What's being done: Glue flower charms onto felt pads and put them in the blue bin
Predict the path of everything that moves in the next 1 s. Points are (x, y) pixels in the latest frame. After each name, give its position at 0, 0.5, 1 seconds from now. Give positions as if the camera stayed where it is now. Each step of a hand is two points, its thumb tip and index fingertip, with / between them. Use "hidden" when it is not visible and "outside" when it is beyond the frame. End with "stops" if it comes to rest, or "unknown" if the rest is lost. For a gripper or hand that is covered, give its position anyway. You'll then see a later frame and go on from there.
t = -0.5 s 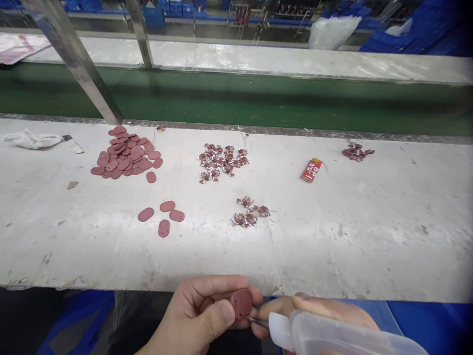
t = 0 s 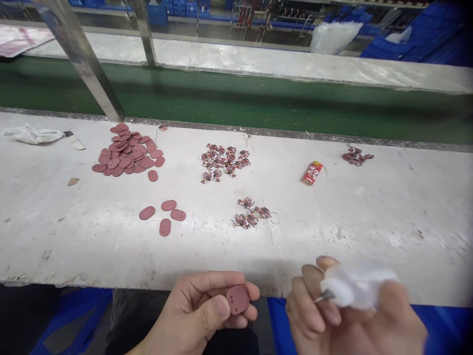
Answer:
clear plastic glue bottle: (358, 285) (338, 245) (338, 245)
pink oval felt pad: (238, 299) (213, 277) (198, 273)
metallic flower charm: (240, 220) (240, 220) (235, 246)
left hand: (233, 296)/(245, 279) (208, 269)/(219, 259) (194, 265)/(205, 255)

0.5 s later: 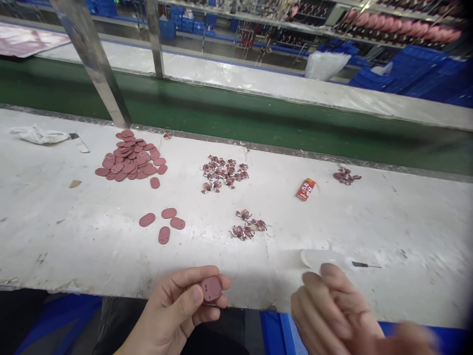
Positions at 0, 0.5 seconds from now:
pink oval felt pad: (211, 288) (197, 282)
metallic flower charm: (237, 232) (232, 257)
left hand: (207, 280)/(217, 270) (193, 275)/(204, 265)

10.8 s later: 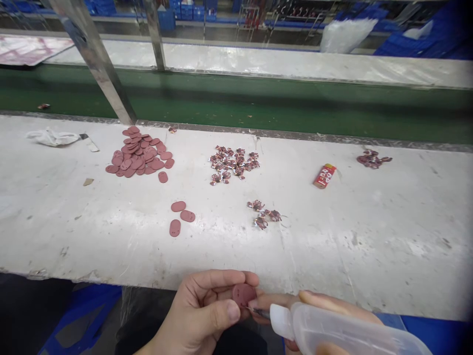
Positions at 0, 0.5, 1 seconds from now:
clear plastic glue bottle: hidden (366, 277) (364, 244)
pink oval felt pad: (244, 295) (238, 289) (225, 280)
left hand: (246, 304)/(242, 275) (239, 297)/(236, 271) (226, 284)/(224, 262)

